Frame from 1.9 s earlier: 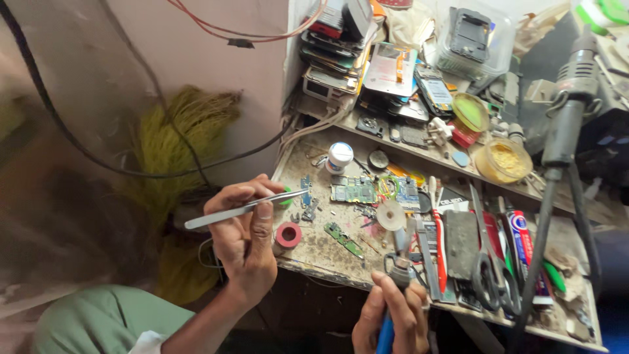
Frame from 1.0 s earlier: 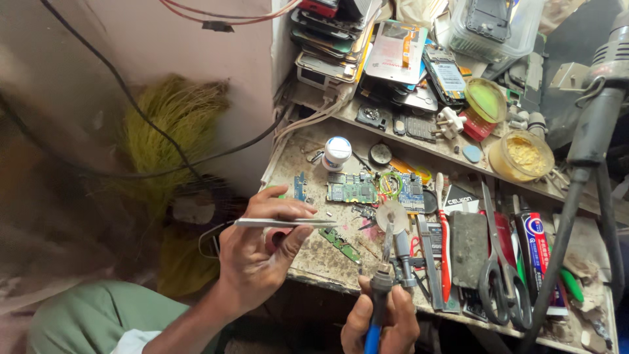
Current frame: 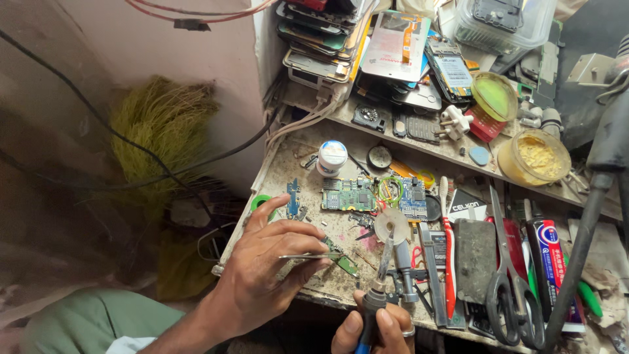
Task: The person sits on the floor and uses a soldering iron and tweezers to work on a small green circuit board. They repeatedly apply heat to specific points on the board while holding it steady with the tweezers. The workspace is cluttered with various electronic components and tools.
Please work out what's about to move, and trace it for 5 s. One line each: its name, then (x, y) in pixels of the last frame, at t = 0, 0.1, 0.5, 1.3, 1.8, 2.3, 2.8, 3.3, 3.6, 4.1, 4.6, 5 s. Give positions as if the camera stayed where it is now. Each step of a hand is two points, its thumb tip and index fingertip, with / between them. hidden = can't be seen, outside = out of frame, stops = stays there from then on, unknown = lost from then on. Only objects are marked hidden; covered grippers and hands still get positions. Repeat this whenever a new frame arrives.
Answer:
metal tweezers: (310, 256) (307, 257) (300, 260) (227, 243) (234, 239) (246, 221) (263, 192) (194, 237) (220, 241) (225, 240) stops
blue-handled soldering iron: (371, 317) (371, 318) (369, 319) (365, 318) (363, 313) (366, 301) (376, 287) (374, 298) (366, 314) stops
left hand: (327, 264)/(321, 251) (325, 264)/(321, 250) (325, 267)/(320, 251) (254, 240)/(234, 222) (266, 235)/(244, 216) (274, 219)/(258, 207) (279, 193)/(275, 183) (217, 239)/(200, 229) (240, 246)/(226, 233) (243, 246)/(231, 233) (245, 239)/(232, 228) (247, 243)/(234, 234)
right hand: (356, 312)/(388, 311) (355, 313)/(387, 312) (353, 313)/(385, 310) (353, 312)/(379, 314) (350, 305)/(376, 307) (358, 287)/(381, 289) (366, 270)/(379, 258) (364, 286)/(375, 265) (357, 299)/(366, 283) (358, 299)/(365, 281) (354, 296)/(362, 278) (353, 297)/(361, 279)

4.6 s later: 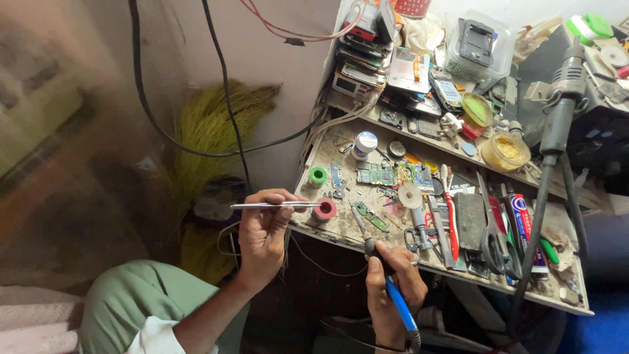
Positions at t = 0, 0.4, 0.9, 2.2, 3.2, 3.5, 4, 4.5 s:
metal tweezers: (276, 205) (276, 208) (292, 257) hidden (258, 212) (260, 197) (283, 191) (311, 179)
left hand: (289, 210)/(281, 200) (290, 214)/(282, 204) (309, 262)/(308, 249) (269, 353)/(271, 340) (275, 206)/(301, 208) (274, 199)/(278, 190) (300, 202)/(303, 186) (316, 194)/(321, 181)

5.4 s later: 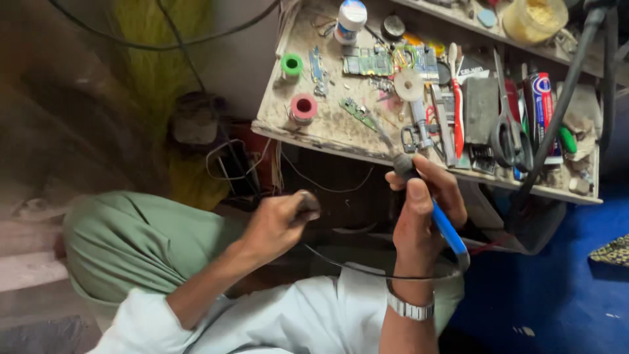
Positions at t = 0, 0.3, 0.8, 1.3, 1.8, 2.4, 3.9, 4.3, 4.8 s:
metal tweezers: (309, 206) (345, 196) (327, 189) (220, 144) (222, 113) (254, 119) (295, 112) stops
blue-handled soldering iron: (421, 190) (440, 225) (419, 215) (377, 167) (412, 201) (377, 174) (363, 181) stops
left hand: (310, 215)/(314, 207) (346, 204)/(350, 193) (335, 204)/(337, 194) (241, 147)/(235, 137) (254, 119)/(241, 110) (293, 120)/(286, 100) (322, 114)/(313, 98) (321, 115)/(314, 102) (326, 117)/(318, 106)
right hand: (417, 184)/(420, 160) (438, 217)/(448, 198) (412, 207)/(424, 187) (364, 154)/(379, 141) (401, 188)/(420, 175) (366, 167)/(376, 153) (351, 178)/(360, 161) (351, 178)/(360, 160) (346, 175)/(355, 156)

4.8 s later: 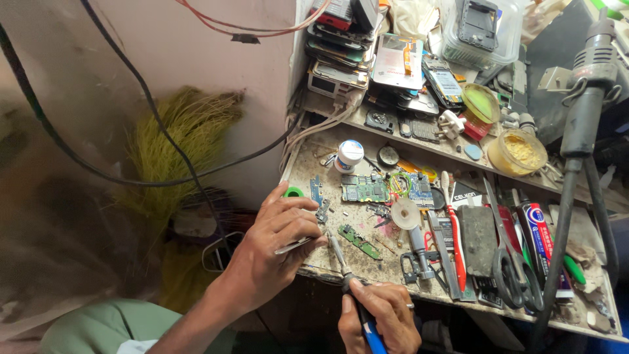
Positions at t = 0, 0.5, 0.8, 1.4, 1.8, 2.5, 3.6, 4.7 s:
metal tweezers: (298, 244) (299, 241) (299, 239) (301, 235) (344, 248) (339, 249) (343, 240) (344, 237)
blue-handled soldering iron: (361, 307) (361, 306) (372, 311) (447, 322) (429, 308) (418, 311) (423, 305) (415, 303)
left hand: (325, 245)/(317, 236) (325, 243)/(317, 236) (324, 242)/(316, 231) (333, 243)/(322, 231) (369, 251)/(358, 240) (362, 252)/(354, 241) (361, 245)/(354, 239) (363, 243)/(356, 237)
right hand: (346, 297)/(355, 281) (349, 297)/(357, 281) (361, 301)/(371, 289) (444, 309)/(443, 295) (424, 291)/(423, 281) (412, 291)/(412, 283) (415, 286)/(419, 277) (408, 284)/(411, 279)

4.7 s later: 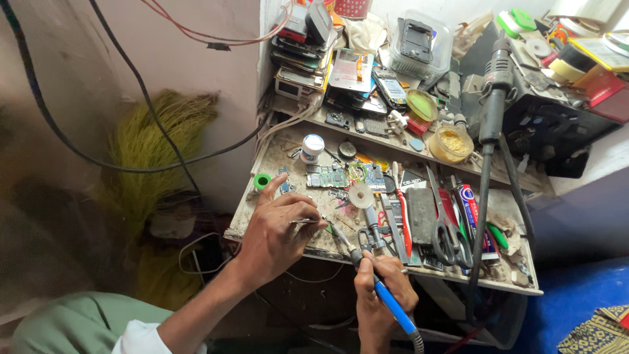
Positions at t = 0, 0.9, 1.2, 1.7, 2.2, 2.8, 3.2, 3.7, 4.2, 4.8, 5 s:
blue-handled soldering iron: (372, 277) (375, 278) (386, 279) (407, 283) (383, 279) (376, 277) (376, 276) (373, 277) stops
right hand: (366, 261)/(369, 256) (369, 261)/(372, 256) (385, 260)/(380, 253) (414, 262)/(400, 259) (382, 257)/(376, 253) (375, 257)/(369, 252) (375, 257)/(369, 252) (371, 257)/(369, 252) (368, 258)/(366, 252) stops

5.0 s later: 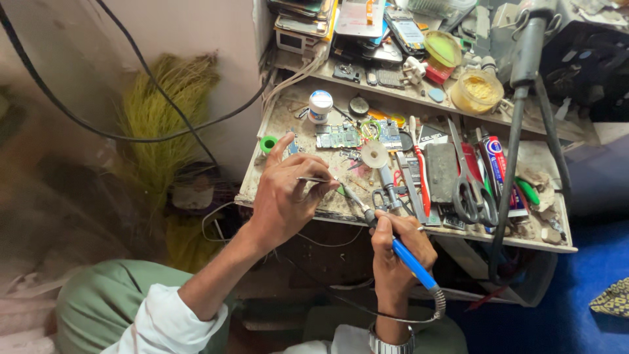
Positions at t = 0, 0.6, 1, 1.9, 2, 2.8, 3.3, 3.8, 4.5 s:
metal tweezers: (317, 180) (316, 181) (315, 181) (297, 171) (284, 162) (252, 243) (246, 248) (245, 242) (281, 262)
blue-handled soldering iron: (387, 234) (387, 238) (387, 237) (385, 222) (383, 218) (422, 222) (440, 236) (351, 261) (332, 252)
left hand: (336, 185)/(327, 179) (336, 184)/(326, 179) (335, 185)/(326, 179) (324, 171)/(305, 163) (314, 163)/(295, 155) (274, 242)/(263, 237) (272, 243)/(257, 241) (270, 240)/(256, 231) (290, 268)/(302, 256)
right hand: (384, 218)/(382, 212) (383, 219)/(381, 212) (384, 222)/(383, 213) (373, 210)/(384, 199) (370, 209)/(382, 197) (427, 208)/(421, 197) (450, 226)/(434, 209) (343, 252)/(350, 237) (332, 257)/(329, 233)

